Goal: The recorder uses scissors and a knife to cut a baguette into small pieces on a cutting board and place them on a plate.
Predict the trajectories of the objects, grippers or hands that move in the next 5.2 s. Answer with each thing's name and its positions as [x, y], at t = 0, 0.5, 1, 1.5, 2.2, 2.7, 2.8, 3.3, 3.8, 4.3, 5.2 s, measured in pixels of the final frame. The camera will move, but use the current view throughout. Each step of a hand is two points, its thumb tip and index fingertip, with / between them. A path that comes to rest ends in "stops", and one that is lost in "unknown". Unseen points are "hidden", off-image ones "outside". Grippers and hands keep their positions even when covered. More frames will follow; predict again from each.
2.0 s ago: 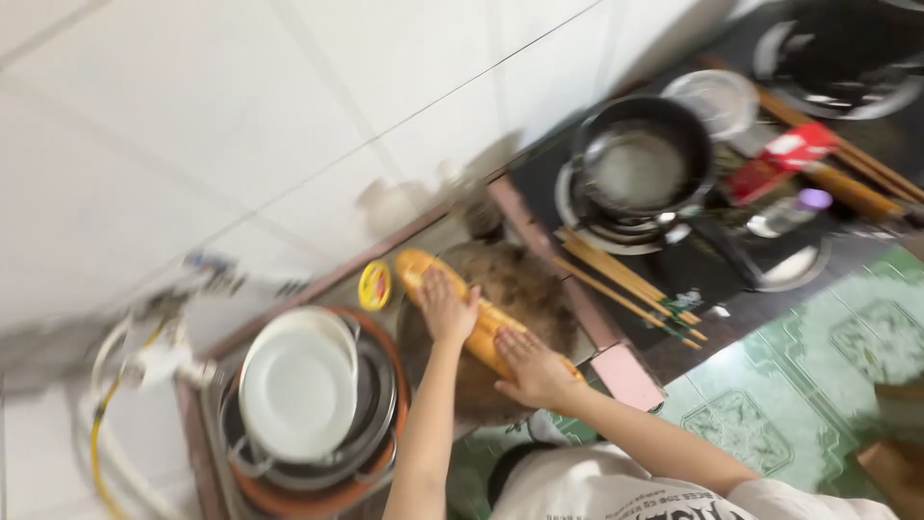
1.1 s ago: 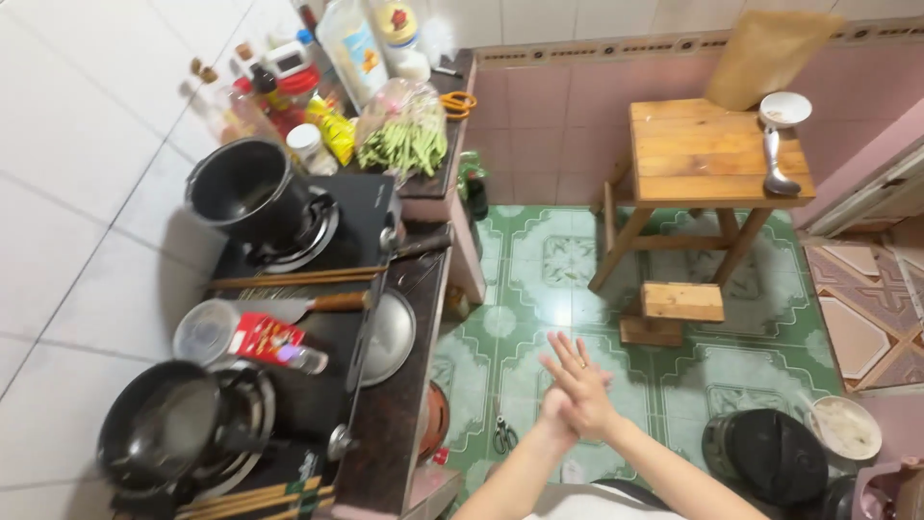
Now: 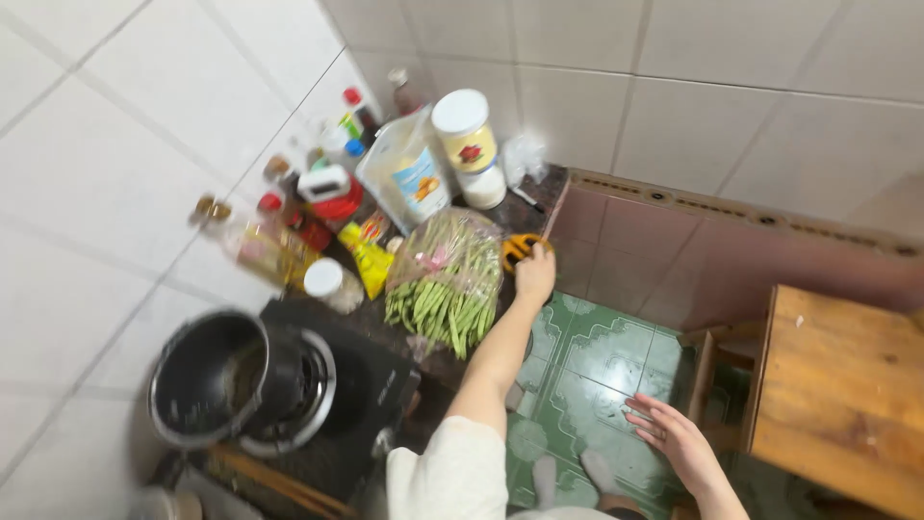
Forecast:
baguette: hidden [173, 446] [173, 446] [173, 446] outside outside outside outside outside outside outside
orange-handled scissors: [521, 251] [485, 408] outside outside outside outside outside outside outside outside outside
left hand: [547, 262]/[543, 259] [565, 358]/[567, 356] outside outside outside outside outside outside outside outside outside
right hand: [653, 407]/[634, 394] [540, 285]/[499, 308] [408, 514]/[384, 486] outside outside outside outside outside outside outside outside

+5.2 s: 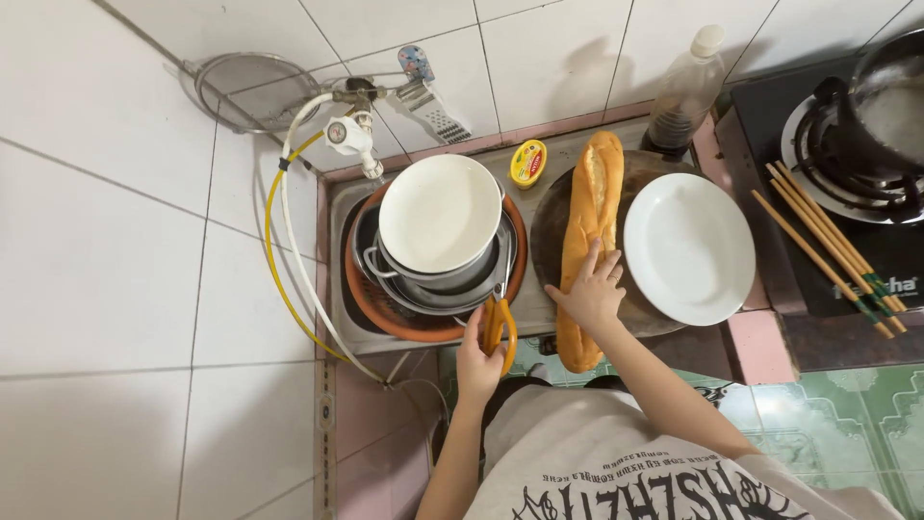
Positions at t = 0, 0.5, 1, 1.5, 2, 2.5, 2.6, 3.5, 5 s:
baguette: [589, 243] [611, 259] [638, 261] [645, 260] [638, 280] [626, 287] [624, 281] [592, 257] [613, 242]
orange-handled scissors: [500, 311] [520, 292] [547, 250] [552, 252] [549, 251] [544, 236] [539, 236] [518, 239] [518, 239]
left hand: [502, 343]/[480, 307] [520, 312]/[504, 276] [554, 282]/[545, 252] [561, 279]/[552, 241] [562, 276]/[554, 246] [564, 258]/[552, 226] [579, 258]/[556, 231] [612, 274]/[598, 241] [662, 310]/[636, 269]
right hand: [548, 291]/[600, 240] [610, 310]/[631, 234] [636, 312]/[657, 251] [633, 326]/[683, 259] [632, 341]/[685, 283] [626, 350]/[677, 295] [625, 339]/[678, 285] outside outside

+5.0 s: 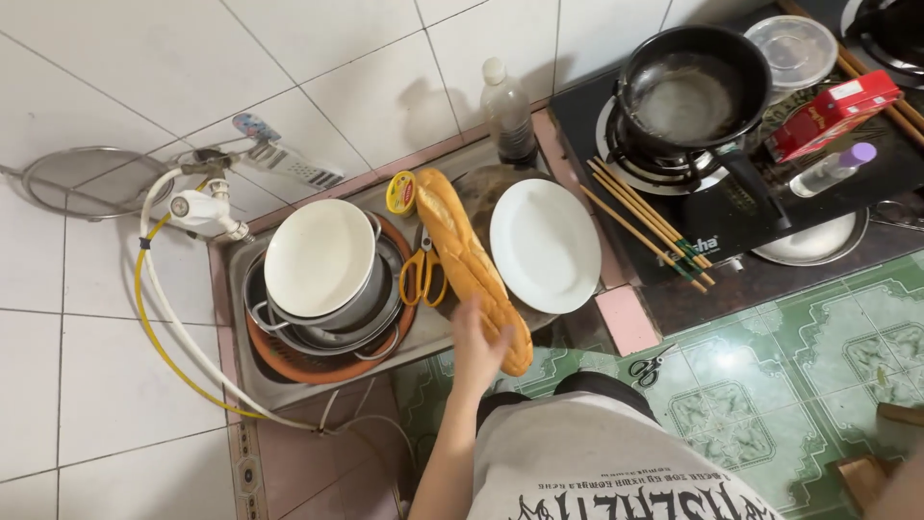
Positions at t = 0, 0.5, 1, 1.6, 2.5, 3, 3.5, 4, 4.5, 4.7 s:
baguette: [471, 269] [460, 297] [460, 297] [472, 297] [458, 285] [456, 288] [456, 275] stops
white oval plate: [544, 246] [544, 246] [528, 246] [530, 229] stops
wooden-handled knife: hidden [432, 277] [437, 287] [470, 265] [445, 307] [456, 313] [465, 307] [468, 307] [460, 330] [463, 313]
left hand: [509, 327]/[477, 295] [459, 346]/[463, 341] [433, 356]/[426, 340] [461, 337]/[460, 328] [424, 385]/[411, 368] [436, 378]/[427, 344] [449, 361]/[439, 359] [454, 366]/[441, 361] [450, 385]/[437, 380] [454, 368]/[441, 360]
right hand: [879, 350]/[892, 330] [530, 354]/[529, 361] [545, 300]/[534, 306] [478, 339]/[501, 305] [468, 351]/[480, 301] [473, 306]/[475, 284] [466, 301]/[468, 279] stops

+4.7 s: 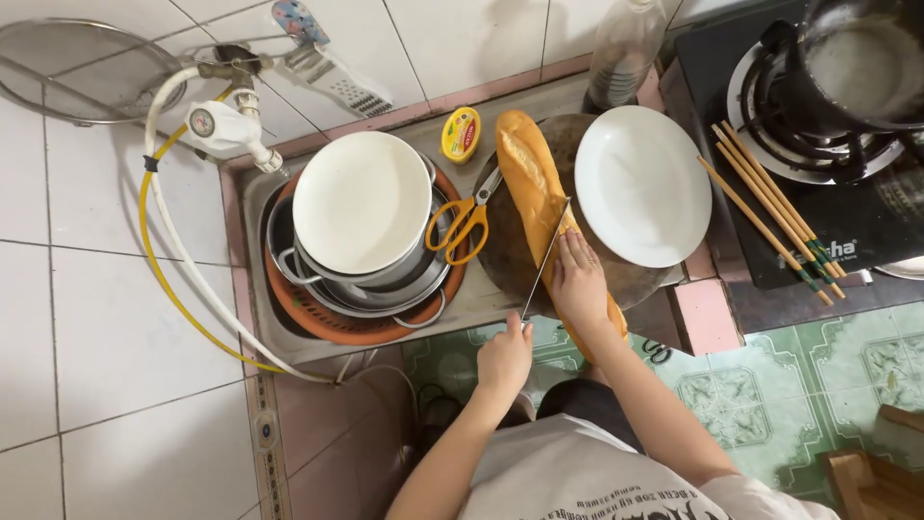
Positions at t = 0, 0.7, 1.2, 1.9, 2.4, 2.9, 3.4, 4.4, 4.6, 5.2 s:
baguette: [549, 225] [545, 240] [549, 236] [537, 219] [547, 209] [545, 170] [533, 192] stops
wooden-handled knife: [540, 272] [420, 332] [352, 209] [343, 212] [343, 212] [343, 212] [342, 195] [528, 262] [536, 262] [530, 268]
baguette half: hidden hidden hidden hidden hidden hidden [561, 283] [586, 308] [586, 311] [587, 331]
left hand: [531, 331]/[514, 320] [431, 380]/[411, 349] [356, 271]/[341, 243] [528, 206]/[524, 200] [534, 188]/[552, 182] [540, 178]/[532, 163] [347, 248]/[325, 214] [480, 323]/[502, 276] [490, 322]/[511, 276] [488, 328]/[508, 282]
right hand: [560, 260]/[563, 236] [541, 288]/[565, 237] [543, 291]/[576, 231] [550, 297]/[578, 230] [563, 302]/[592, 229] [556, 298]/[583, 232] [545, 300]/[565, 243] [553, 311]/[577, 256] [553, 313]/[577, 257] [559, 327]/[583, 271]

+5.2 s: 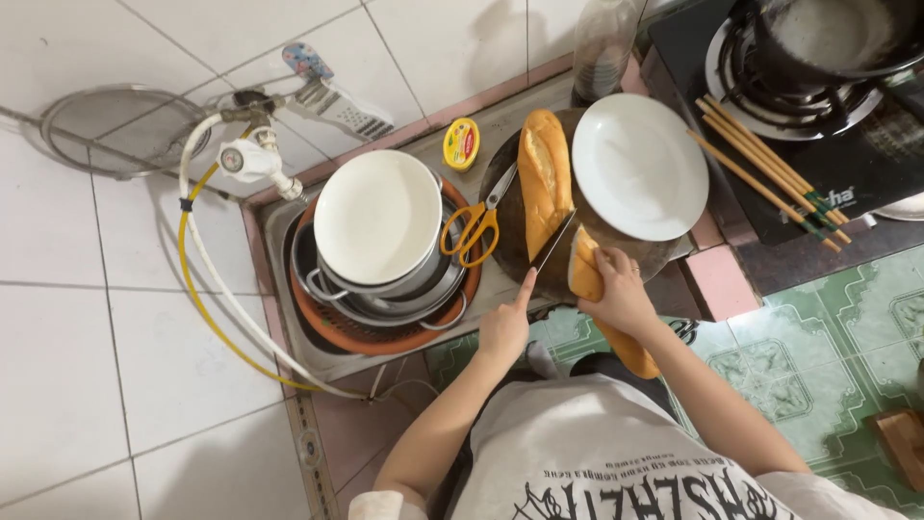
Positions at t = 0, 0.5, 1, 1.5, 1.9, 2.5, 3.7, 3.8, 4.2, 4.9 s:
baguette: [546, 181] [546, 181] [546, 181] [540, 173] [544, 248] [575, 270] [553, 248] stops
wooden-handled knife: [549, 248] [347, 213] [357, 227] [357, 227] [357, 227] [357, 227] [531, 234] [532, 242] [541, 234] [535, 226]
baguette half: [611, 303] [618, 312] [641, 314] [657, 251] [642, 151] [631, 149] stops
left hand: [514, 316]/[528, 270] [357, 259]/[348, 223] [401, 234]/[385, 203] [554, 226]/[514, 182] [532, 305]/[521, 244] [489, 196]/[478, 174] [532, 308]/[521, 267] [536, 311]/[525, 267] [548, 312]/[536, 266] [539, 308]/[529, 261]
right hand: [582, 305]/[597, 250] [591, 307]/[603, 252] [611, 310]/[631, 254] [621, 242]/[643, 187] [592, 173]/[597, 106] [555, 286]/[572, 231] [556, 246]/[553, 232] stops

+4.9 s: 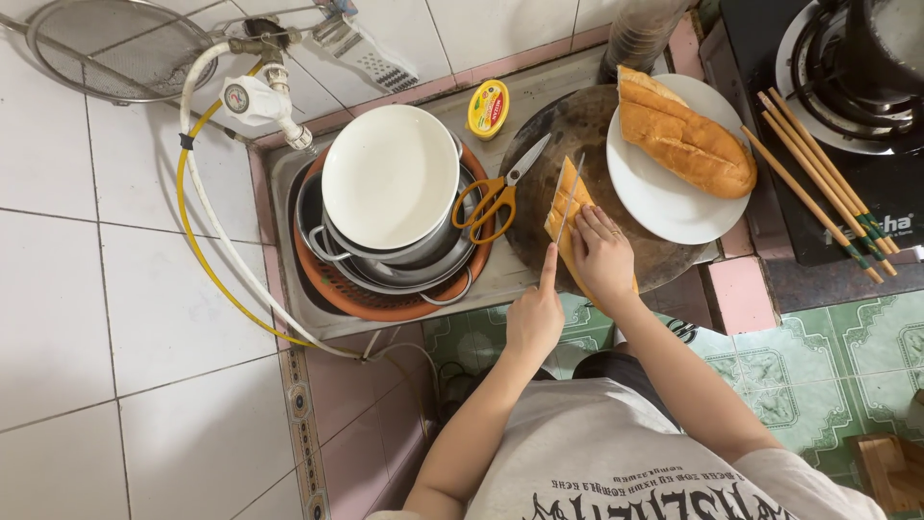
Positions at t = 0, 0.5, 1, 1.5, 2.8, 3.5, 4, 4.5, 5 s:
baguette: [573, 231] [573, 229] [580, 225] [591, 219] [581, 230] [572, 230] [580, 225] [576, 207] [580, 228]
wooden-handled knife: [564, 211] [564, 220] [569, 217] [576, 203] [574, 208] [564, 215] [530, 192] [429, 156] [373, 172]
small baguette slice: hidden hidden [560, 197] [560, 197] [560, 197] [560, 197] [519, 183] [523, 191] [523, 191]
left hand: [552, 296]/[549, 246] [551, 304]/[548, 252] [555, 299]/[550, 241] [560, 278]/[552, 243] [555, 265]/[550, 248] [544, 274]/[538, 251] [519, 237]/[510, 237] [436, 225]/[417, 212] [380, 226]/[362, 202]
right hand: [577, 230]/[579, 218] [579, 230]/[579, 218] [575, 231]/[580, 216] [574, 234]/[577, 217] [576, 234]/[578, 220] [563, 279]/[575, 216] [569, 269]/[579, 218] [562, 252]/[599, 200] [567, 248]/[608, 201]

